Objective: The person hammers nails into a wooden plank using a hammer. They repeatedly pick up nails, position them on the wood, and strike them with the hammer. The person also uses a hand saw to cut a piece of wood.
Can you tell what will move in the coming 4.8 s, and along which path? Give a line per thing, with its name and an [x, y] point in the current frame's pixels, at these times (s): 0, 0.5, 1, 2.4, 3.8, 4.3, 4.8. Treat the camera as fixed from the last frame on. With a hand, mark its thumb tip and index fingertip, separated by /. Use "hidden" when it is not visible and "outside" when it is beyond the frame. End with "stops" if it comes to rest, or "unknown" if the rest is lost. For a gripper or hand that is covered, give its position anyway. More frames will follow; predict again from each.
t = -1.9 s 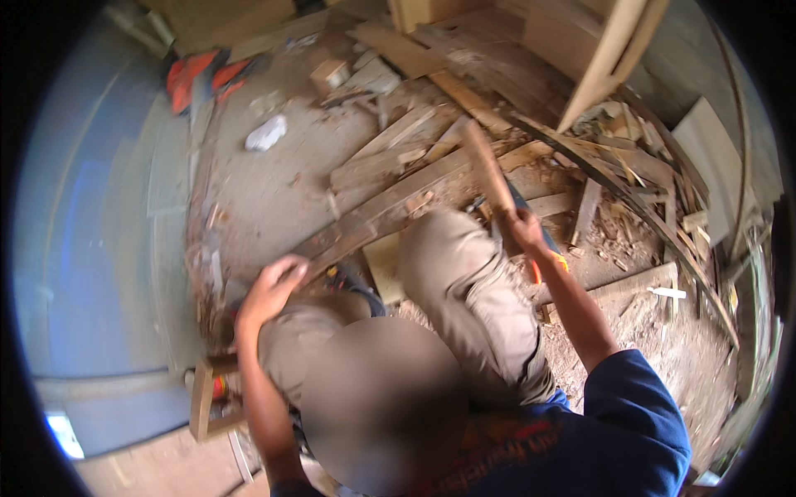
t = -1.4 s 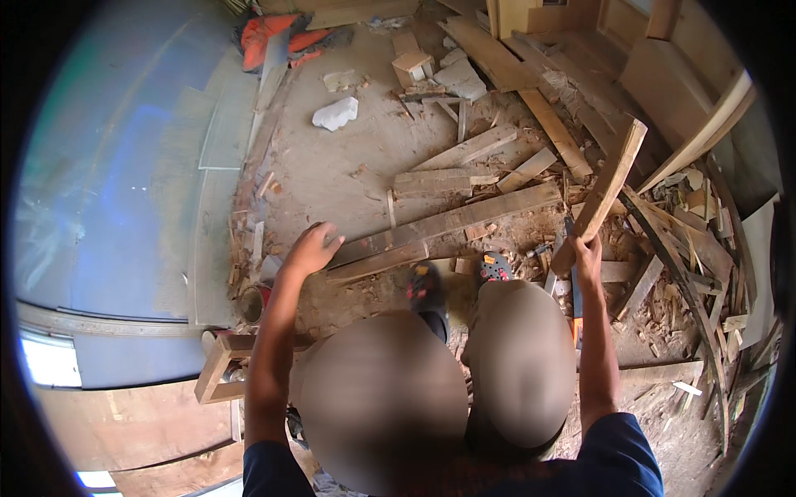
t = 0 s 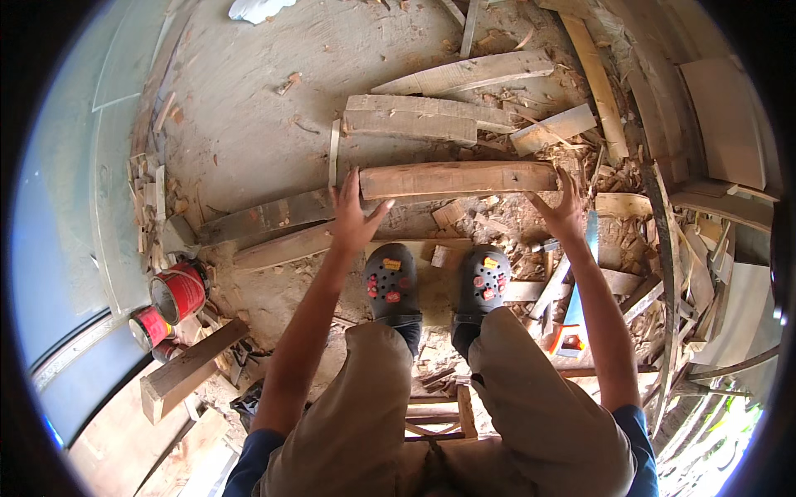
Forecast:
short reddish-brown wood block: [458, 179] [458, 177] [469, 178] [459, 181] [457, 164] [389, 120] [416, 183]
left hand: [392, 205]/[355, 165] [368, 202]/[353, 178] [381, 212]/[361, 183] [383, 209]/[369, 172] [377, 211]/[354, 173] [436, 188]/[410, 144] [372, 162]/[385, 165]
right hand: [530, 198]/[554, 167] [531, 193]/[552, 179] [541, 185]/[553, 176] [548, 172]/[549, 175] [524, 183]/[563, 152] [521, 176]/[539, 129] [505, 219]/[503, 193]

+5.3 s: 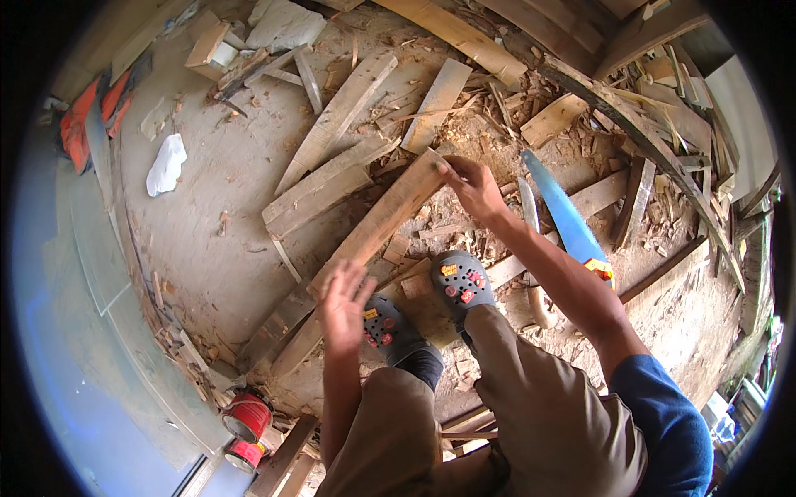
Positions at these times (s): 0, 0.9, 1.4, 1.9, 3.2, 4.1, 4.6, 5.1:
short reddish-brown wood block: [379, 221] [386, 213] [388, 211] [387, 213] [401, 207] [388, 216] [394, 212] [394, 213]
left hand: [332, 273]/[338, 263] [328, 289]/[310, 280] [334, 296]/[311, 280] [343, 306]/[319, 279] [350, 281]/[324, 261] stops
right hand: [439, 167]/[440, 162] [455, 177]/[461, 162] [466, 163]/[460, 156] [465, 157]/[465, 157] [482, 153]/[484, 140] [450, 152]/[462, 154] [455, 149]/[468, 144] [456, 152]/[466, 140]

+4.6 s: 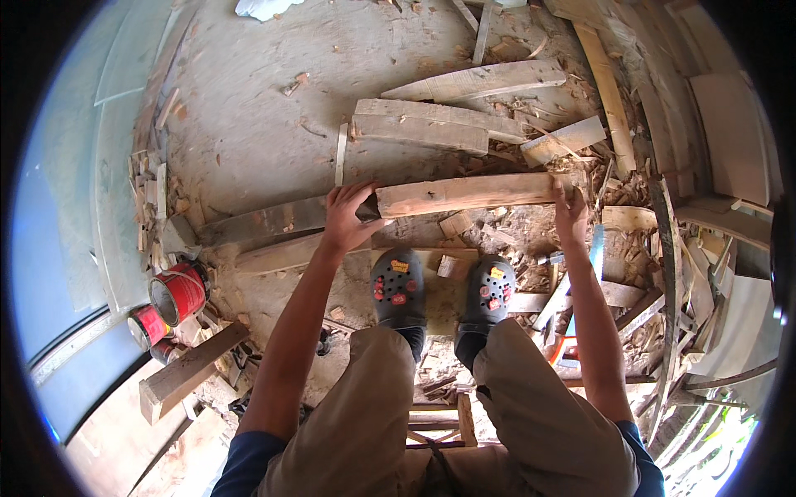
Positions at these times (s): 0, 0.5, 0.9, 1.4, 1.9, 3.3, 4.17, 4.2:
short reddish-brown wood block: [475, 193] [474, 192] [475, 192] [478, 191] [541, 182] [534, 189] stops
left hand: [386, 221]/[377, 185] [386, 224]/[371, 184] [379, 225]/[366, 185] [371, 224]/[360, 185] [442, 213]/[434, 177] [445, 212]/[427, 181] stops
right hand: [556, 184]/[561, 187] [553, 186]/[558, 183] [550, 186]/[559, 181] [548, 185]/[553, 179] [609, 177]/[606, 172] [591, 185]/[593, 200] [584, 191]/[590, 198] [584, 190]/[591, 197]

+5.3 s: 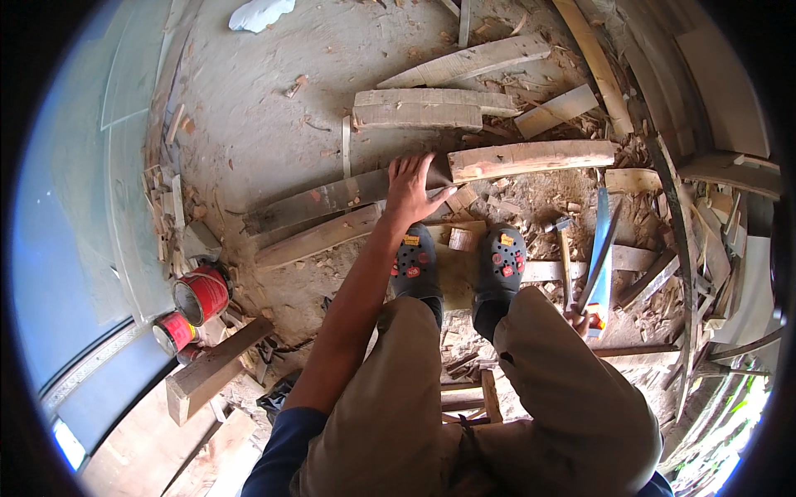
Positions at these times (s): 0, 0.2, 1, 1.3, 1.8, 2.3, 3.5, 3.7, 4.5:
machete with wooden handle: [597, 267] [660, 185] [454, 214] [462, 219] [465, 226] [471, 226] [544, 249] [643, 184] [622, 189]
left hand: [449, 187]/[431, 153] [437, 171]/[426, 145] [436, 169]/[412, 154] [442, 171]/[417, 156] [445, 166]/[419, 155] [445, 176]/[423, 156] [445, 177]/[426, 152] [454, 191]/[423, 150] [442, 192]/[424, 153]
right hand: [566, 301]/[572, 301] [627, 253]/[622, 248] [449, 263]/[461, 270] [457, 268]/[470, 273] [459, 272]/[473, 278] [461, 264]/[476, 269] [534, 315]/[537, 323] [651, 223]/[643, 239] [617, 204]/[629, 196]

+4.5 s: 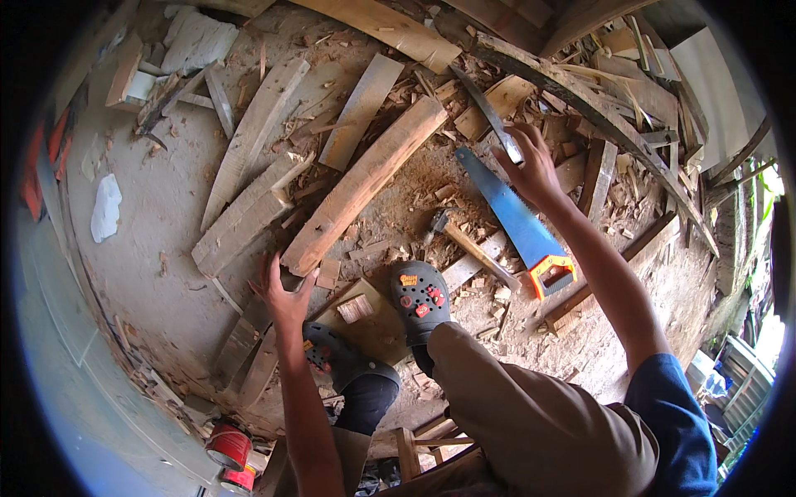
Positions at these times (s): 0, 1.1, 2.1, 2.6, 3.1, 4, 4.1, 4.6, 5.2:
short reddish-brown wood block: [363, 183] [366, 181] [371, 180] [376, 178] [396, 136] [364, 99] [364, 99] [364, 99] [341, 105]
long dark weathered plank: [259, 313] [259, 313] [259, 313] [259, 313] [259, 313] [306, 253] [301, 261] [296, 263] [303, 274]
machete with wooden handle: [495, 124] [506, 144] stops
left hand: [315, 273]/[278, 250] [326, 266]/[290, 248] [330, 259]/[294, 238] [330, 259]/[292, 238] [330, 263]/[284, 235] [321, 270]/[286, 246] [318, 277]/[283, 252] [294, 303]/[263, 270] [302, 302]/[273, 272]
right hand: [496, 148]/[506, 127] [452, 118]/[452, 121] [457, 102]/[459, 101] [462, 101]/[467, 100] [507, 60]/[493, 59] [519, 279]/[531, 265] [516, 280]/[525, 266] [501, 289]/[512, 265] [404, 146]/[416, 99]

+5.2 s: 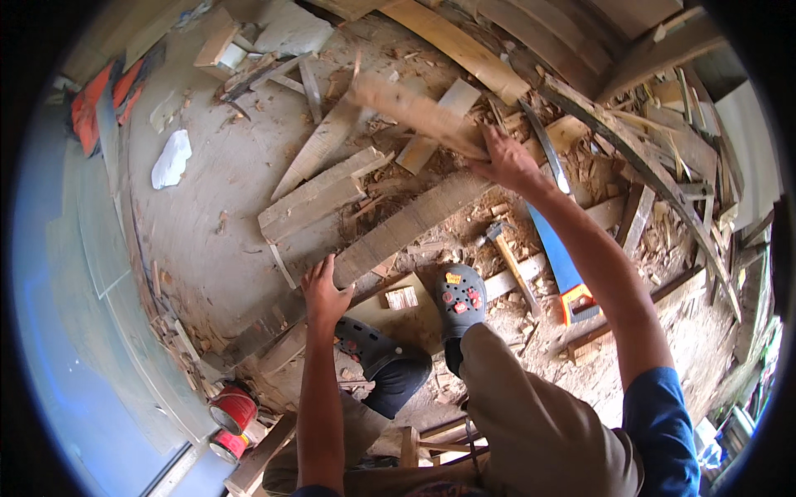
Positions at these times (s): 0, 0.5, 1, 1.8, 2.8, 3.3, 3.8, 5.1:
short reddish-brown wood block: [423, 117] [466, 133] [453, 133] stops
long dark weathered plank: [361, 257] [346, 215] [384, 214] [371, 228] [346, 248] [351, 247] [343, 241] [343, 242]
blue hand saw with orange handle: [558, 255] [558, 255] [558, 255] [567, 244] [512, 233] stops
short pale brown wood piece: [284, 350] [284, 350] [284, 350] [284, 350] [284, 350] [283, 343] [289, 346] [262, 298]
left hand: [351, 285]/[331, 251] [327, 266]/[300, 232] [380, 241]/[352, 208] [345, 224]/[345, 231] [295, 330]/[303, 334] [308, 315]/[309, 320] [299, 313]/[307, 320] [329, 288]/[287, 278]
right hand: [472, 163]/[487, 124] [487, 163]/[498, 135] [556, 279]/[567, 263] [573, 315]/[580, 305] [443, 266]/[446, 228] [371, 257]/[340, 225] [362, 255]/[336, 220] [369, 257]/[343, 218]

